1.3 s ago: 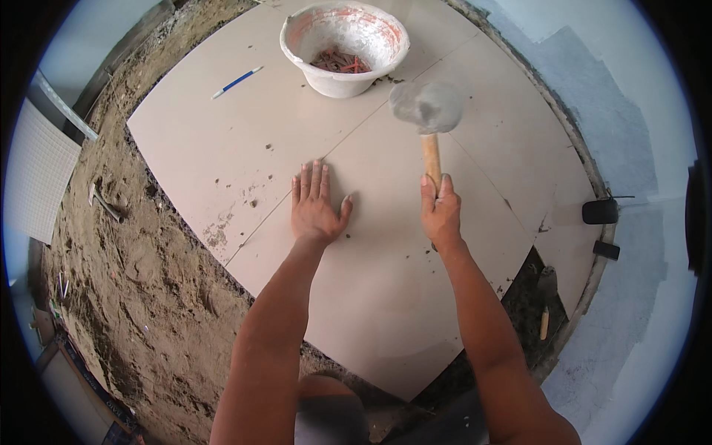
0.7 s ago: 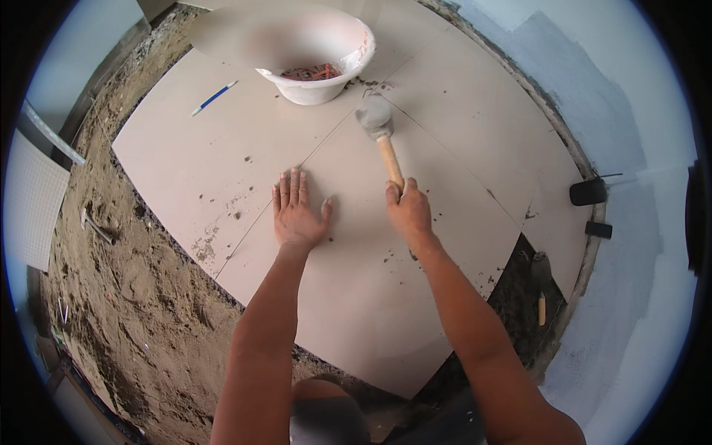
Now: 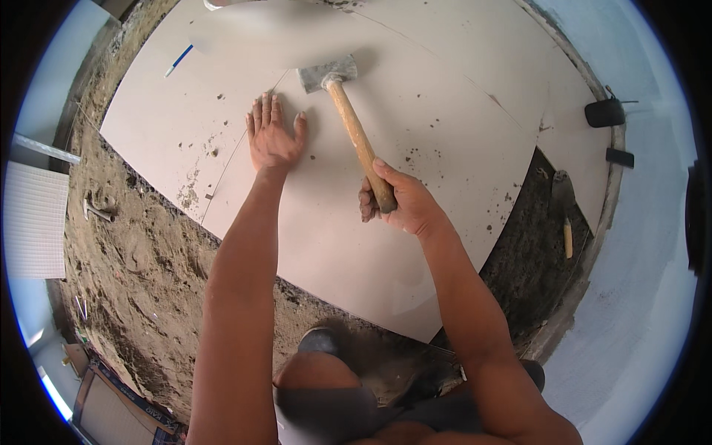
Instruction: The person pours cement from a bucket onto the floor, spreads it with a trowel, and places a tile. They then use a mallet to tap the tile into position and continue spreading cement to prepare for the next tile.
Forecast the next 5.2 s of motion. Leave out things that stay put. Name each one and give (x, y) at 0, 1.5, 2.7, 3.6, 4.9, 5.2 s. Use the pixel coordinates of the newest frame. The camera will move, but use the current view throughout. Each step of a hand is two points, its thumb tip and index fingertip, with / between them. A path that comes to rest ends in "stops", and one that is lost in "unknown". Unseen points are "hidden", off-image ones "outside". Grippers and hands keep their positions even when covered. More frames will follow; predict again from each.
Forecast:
grey rubber mallet with wooden handle: (343, 106) (319, 234) (309, 350) (494, 374) (487, 339) (508, 353)
left hand: (300, 116)/(272, 97) (396, 301)/(369, 308) (296, 359)/(291, 350) (324, 243)/(297, 194) (248, 221)/(208, 167) (239, 217)/(199, 166)
right hand: (379, 159)/(367, 188) (329, 293)/(317, 310) (486, 380)/(493, 365) (518, 400)/(519, 369) (516, 351)/(510, 340) (534, 369)/(526, 357)

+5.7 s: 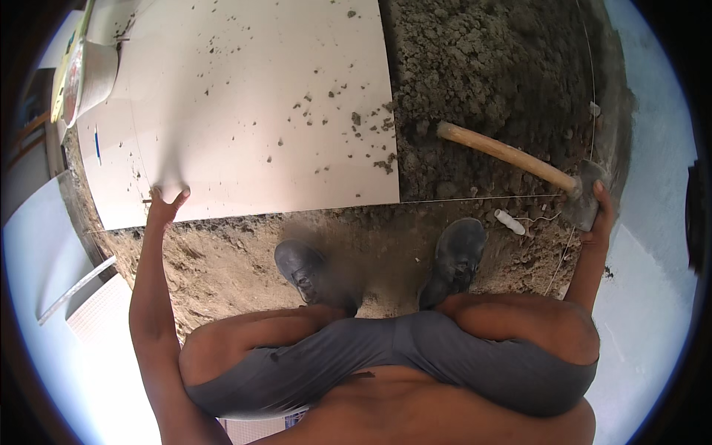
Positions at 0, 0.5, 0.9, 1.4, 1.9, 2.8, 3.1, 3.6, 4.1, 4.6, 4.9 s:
grey rubber mallet with wooden handle: (543, 170) (539, 151) (563, 149) (539, 152) (527, 151) (560, 169) (513, 153) (523, 145) (505, 239) (453, 262) (428, 261)
right hand: (592, 179)/(572, 169) (595, 170)/(579, 153) (612, 171)/(589, 157) (589, 157)/(570, 149) (584, 157)/(573, 141) (605, 188)/(594, 171) (570, 163)/(558, 151) (584, 155)/(571, 141) (560, 229)/(545, 206) (478, 246)/(469, 226) (444, 247)/(452, 218)

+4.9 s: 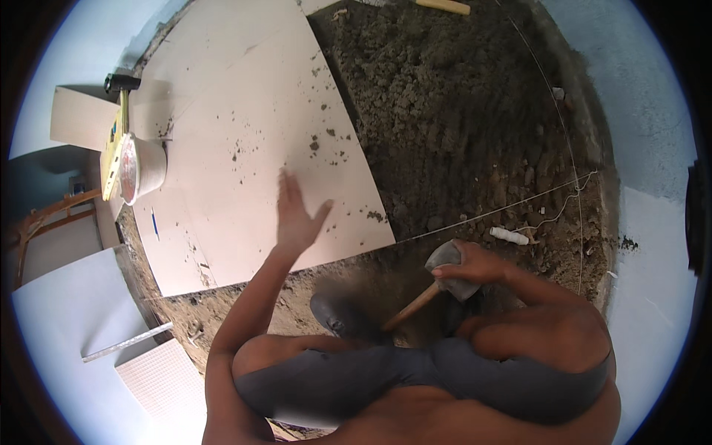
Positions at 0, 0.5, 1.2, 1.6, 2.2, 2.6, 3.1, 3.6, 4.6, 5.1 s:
grey rubber mallet with wooden handle: (434, 289) (423, 278) stops
steel trowel with pale wooden handle: (428, 3) outside outside (503, 107) (369, 46) (310, 18) (295, 44) (304, 38) (323, 28) (315, 34)
left hand: (329, 206)/(289, 175) (280, 218)/(232, 191) (280, 220)/(231, 191) (281, 215)/(232, 187) (264, 167)/(232, 196) (263, 167)/(234, 194) stops
right hand: (439, 271)/(452, 247) (440, 32)/(445, 25) (497, 34)/(507, 26) (524, 147)/(534, 142) (446, 77)/(445, 70) (361, 34)/(370, 27) (339, 34)/(348, 45) (342, 36)/(356, 44) (360, 40)/(368, 36) (341, 45)/(354, 40)

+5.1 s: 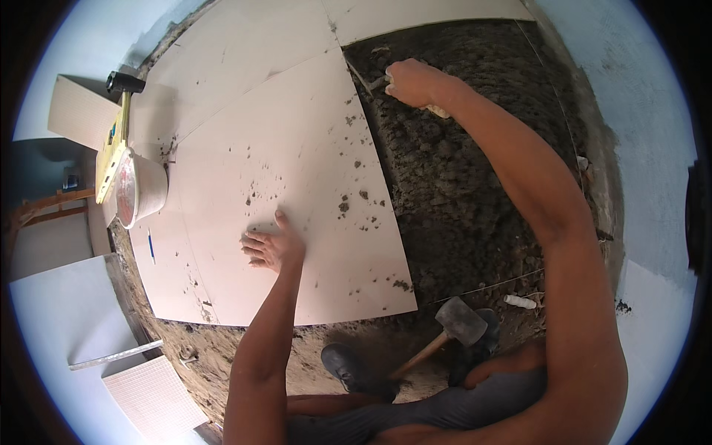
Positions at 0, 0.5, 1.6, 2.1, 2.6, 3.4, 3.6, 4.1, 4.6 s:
steel trowel with pale wooden handle: (376, 85) (391, 74) (386, 81) (396, 157) (404, 166) (421, 260) (427, 279) (427, 280) (436, 304)
right hand: (387, 90)/(400, 85) (407, 80)/(414, 66) (403, 80)/(407, 67) (413, 164)/(421, 152) (419, 177)/(428, 171) (438, 274)/(443, 254) (445, 292)/(449, 271) (448, 290)/(450, 271) (459, 321)/(465, 310)

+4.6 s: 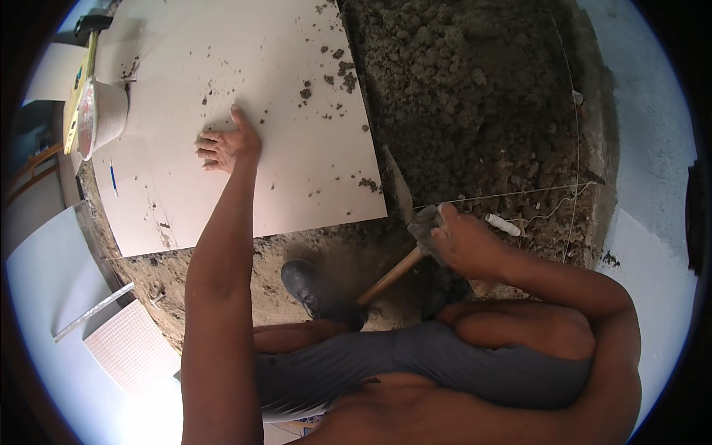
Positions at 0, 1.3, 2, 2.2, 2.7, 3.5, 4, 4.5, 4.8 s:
steel trowel with pale wooden handle: (411, 211) (403, 184) (434, 137) (375, 86) outside outside (414, 179) (445, 195) (433, 211)
right hand: (437, 234)/(444, 222) (434, 196)/(436, 182) (457, 167)/(459, 155) (412, 103)/(413, 87) outside outside/(387, 6) (428, 189)/(436, 200) (472, 211)/(477, 198) (464, 217)/(463, 199)

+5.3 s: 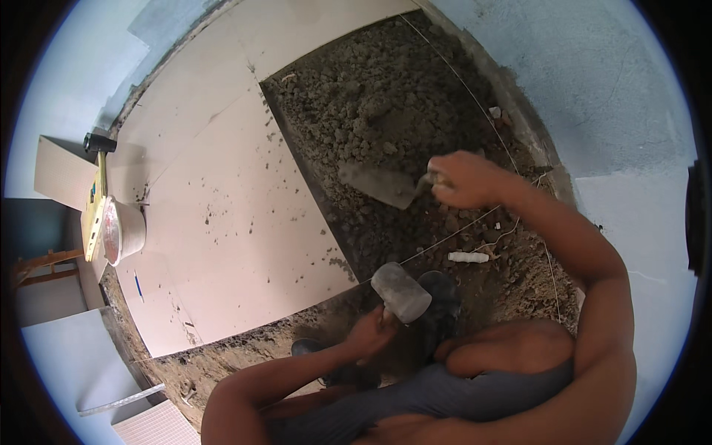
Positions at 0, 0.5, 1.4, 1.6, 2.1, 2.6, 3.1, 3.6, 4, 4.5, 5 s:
grey rubber mallet with wooden handle: (388, 313) (227, 349) (292, 396) stops
steel trowel with pale wooden handle: (403, 188) (452, 109) (432, 215) (436, 208) (421, 148) (410, 162) (459, 210) (477, 209) (448, 219) (424, 202) (391, 216)
left hand: (394, 323)/(386, 313) (242, 359)/(237, 355) (223, 330)/(209, 325) (223, 290)/(202, 270) (268, 301)/(226, 272) unknown
right hand: (437, 192)/(441, 176) (470, 127)/(475, 121) (474, 213)/(477, 198) (466, 196)/(470, 189) (453, 166)/(455, 152) (422, 170)/(426, 159) (489, 210)/(498, 196) (501, 198)/(518, 195) (477, 219)/(480, 207) (452, 203)/(446, 193) (403, 212)/(428, 209)

